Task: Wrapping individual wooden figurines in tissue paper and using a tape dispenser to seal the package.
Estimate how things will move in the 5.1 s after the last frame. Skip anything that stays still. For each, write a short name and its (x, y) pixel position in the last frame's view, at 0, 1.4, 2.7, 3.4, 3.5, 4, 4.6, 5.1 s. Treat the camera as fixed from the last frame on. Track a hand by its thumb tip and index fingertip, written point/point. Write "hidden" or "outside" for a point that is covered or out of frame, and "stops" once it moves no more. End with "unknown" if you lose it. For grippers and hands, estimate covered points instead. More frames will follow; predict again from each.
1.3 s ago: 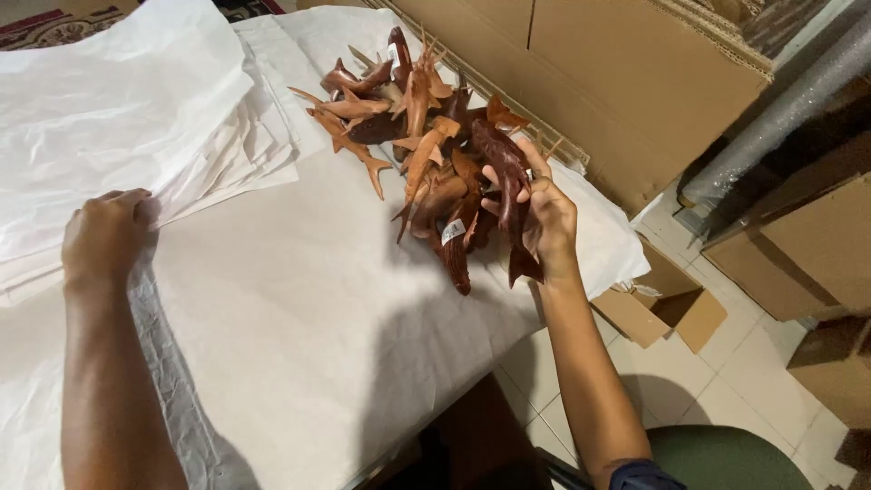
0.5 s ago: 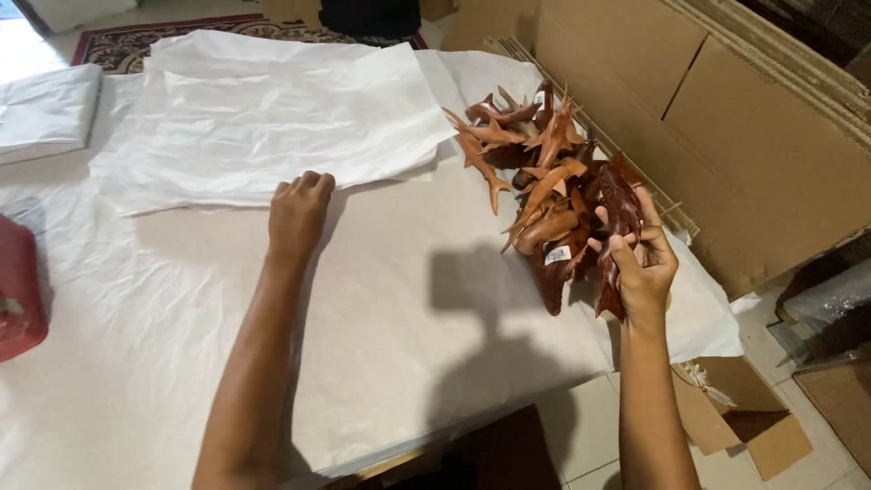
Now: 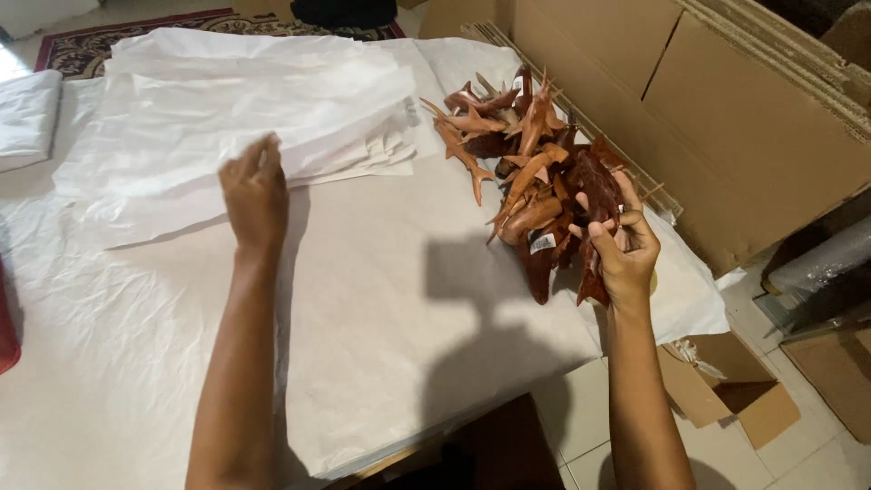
dark wooden whale figurine: (600, 211) (325, 326) (323, 327) (323, 325) (325, 325) (325, 325) (296, 337) (296, 337)
white tissue paper sheet: (252, 143) (287, 327) (323, 338) (309, 334) stops
left hand: (272, 158)/(278, 143) (373, 447)/(401, 387) (292, 354)/(281, 326) (292, 353)/(283, 324) (295, 354)/(286, 323) (295, 360)/(279, 323) (271, 438)/(264, 432) (278, 440)/(279, 431)
right hand: (591, 224)/(601, 235) (328, 339)/(300, 305) (411, 430)/(387, 371) (461, 379)/(451, 374) (457, 364)/(447, 362) (454, 358)/(444, 357) (451, 327)/(447, 323) (451, 332)/(447, 328)

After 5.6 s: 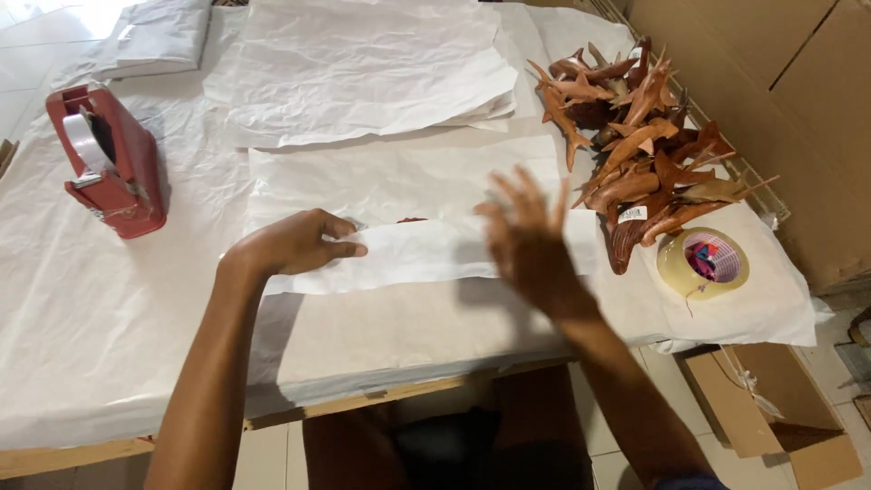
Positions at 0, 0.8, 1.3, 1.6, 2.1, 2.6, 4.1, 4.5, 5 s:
white tissue paper sheet: (415, 231) (407, 226) (400, 228) (406, 220) (408, 217) (404, 230) (410, 249) stops
left hand: (363, 253)/(364, 252) (341, 243)/(339, 248) (334, 237)/(353, 219) (428, 278)/(437, 241) (426, 279)/(431, 237) (422, 270)/(419, 234) (410, 279)/(428, 247) (424, 267)/(425, 255) (418, 272)/(444, 243)
right hand: (490, 229)/(481, 212) (438, 263)/(426, 227) (441, 258)/(428, 229) (452, 235)/(439, 215) (396, 168)/(392, 147) (423, 222)/(411, 216) (454, 264)/(435, 250) (454, 263)/(441, 254) (512, 300)/(528, 269)

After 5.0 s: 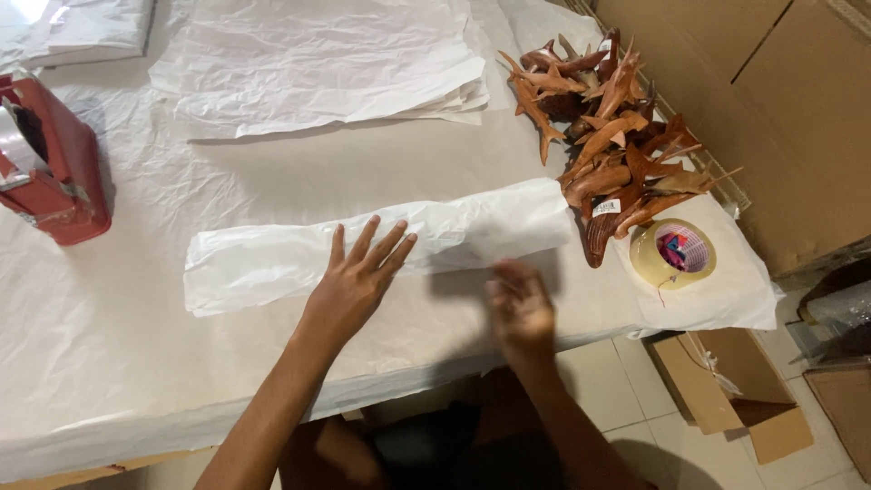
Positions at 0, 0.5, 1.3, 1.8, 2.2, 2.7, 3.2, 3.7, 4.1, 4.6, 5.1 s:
white tissue paper sheet: (381, 245) (381, 246) (375, 248) (375, 245) (378, 242) (353, 246) (368, 239) (364, 245) (354, 247) (325, 252) (325, 254)
left hand: (393, 271)/(419, 239) (391, 270)/(419, 243) (388, 272)/(416, 249) (392, 272)/(412, 253) (417, 258)/(428, 233) (409, 261)/(435, 251) (408, 260)/(431, 245) (411, 265)/(427, 237) (413, 266)/(420, 241) (400, 269)/(405, 243) (377, 267)/(353, 267)
right hand: (490, 296)/(506, 264) (500, 213)/(521, 209) (558, 221)/(530, 212) (489, 219)/(506, 218) (490, 225)/(507, 215) (475, 225)/(471, 202) (495, 204)/(509, 204) (495, 209)/(515, 210) (489, 214)/(502, 216) (443, 266)/(382, 223) (431, 260)/(380, 231)

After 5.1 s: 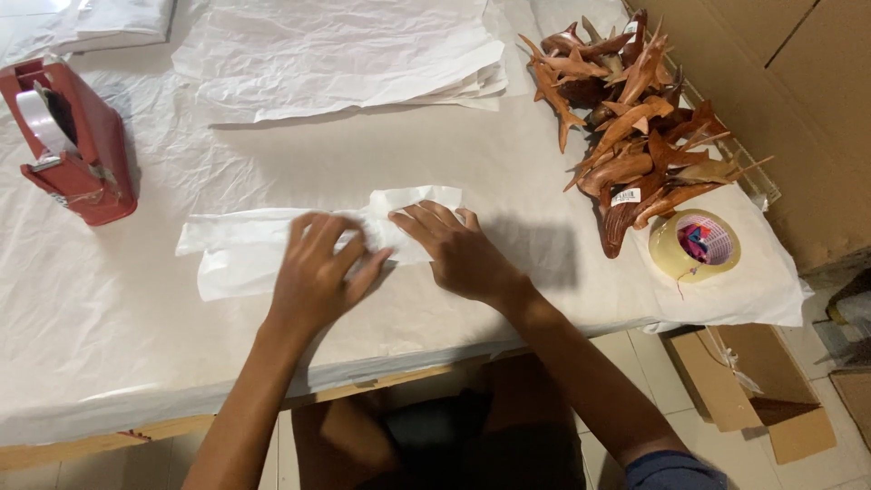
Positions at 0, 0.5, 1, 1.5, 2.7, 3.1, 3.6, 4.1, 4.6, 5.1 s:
white tissue paper sheet: (340, 241) (339, 252) (341, 249) (337, 250) (322, 247) (341, 236) (321, 242) (320, 246) (328, 250) (328, 241)
left hand: (390, 254)/(367, 254) (398, 250)/(400, 203) (394, 260)/(395, 201) (394, 270)/(395, 217) (272, 246)/(189, 288) (303, 244)/(277, 220) (221, 264)/(185, 239) (207, 206)/(203, 235) (221, 267)/(196, 295) (211, 241)/(172, 230)
right hand: (444, 249)/(394, 219) (419, 276)/(399, 220) (411, 250)/(398, 205) (408, 270)/(394, 214) (412, 270)/(393, 220) (414, 266)/(391, 220) (418, 265)/(390, 221) (420, 266)/(387, 221) (417, 266)/(385, 224) (420, 263)/(370, 231)

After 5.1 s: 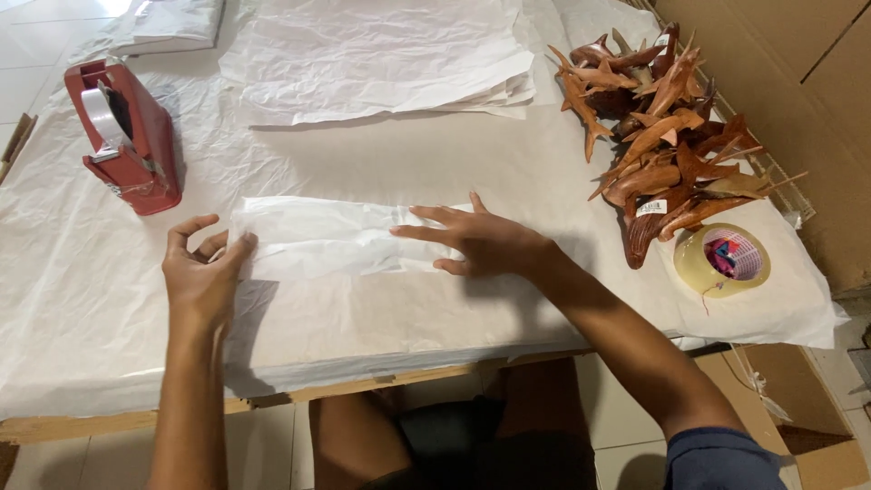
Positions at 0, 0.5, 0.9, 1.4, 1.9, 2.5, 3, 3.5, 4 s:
white tissue paper sheet: (357, 238) (351, 242) (374, 236) (414, 228) (416, 231) (422, 241) (426, 241) (411, 239) (411, 238)
left hand: (250, 233)/(215, 221) (288, 245)/(278, 254) (340, 255)/(343, 239) (405, 260)/(419, 198) (426, 265)/(443, 213) (439, 280)/(437, 217) (417, 258)/(425, 221) (315, 190)/(304, 196) (146, 155)/(74, 148)
right hand: (442, 264)/(397, 230) (443, 265)/(394, 240) (443, 265)/(394, 242) (433, 268)/(451, 250) (439, 276)/(427, 194) (433, 253)/(429, 207) (433, 261)/(432, 217) (425, 249)/(428, 225) (426, 249)/(423, 229)

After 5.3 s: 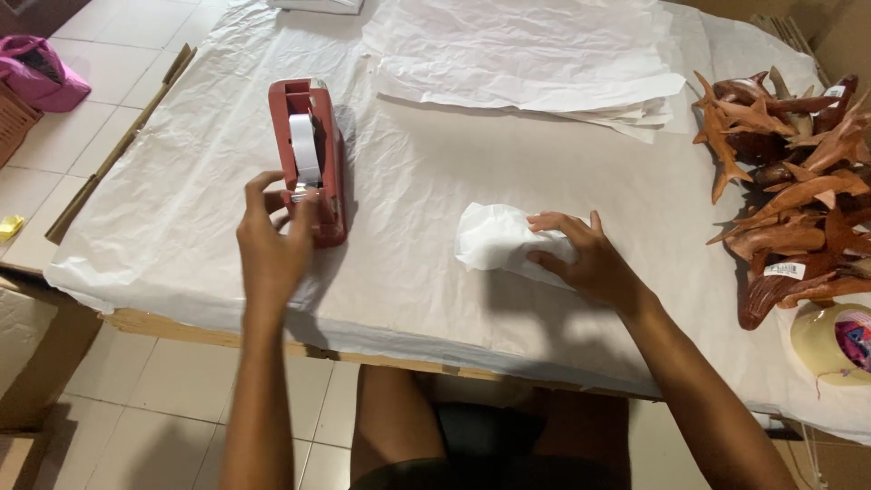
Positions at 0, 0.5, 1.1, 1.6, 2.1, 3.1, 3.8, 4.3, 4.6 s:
strip of clear tape: hidden (304, 171) (304, 179) (303, 188) (308, 213) (309, 217) (310, 216) (309, 218) (322, 237)
left hand: (318, 194)/(284, 177) (305, 161)/(294, 155) (296, 173)/(268, 166) (304, 189)/(278, 190) (306, 227)/(282, 227) (312, 213)/(310, 221) (315, 216)/(317, 228) (313, 218)/(315, 229) (327, 239)/(326, 250)

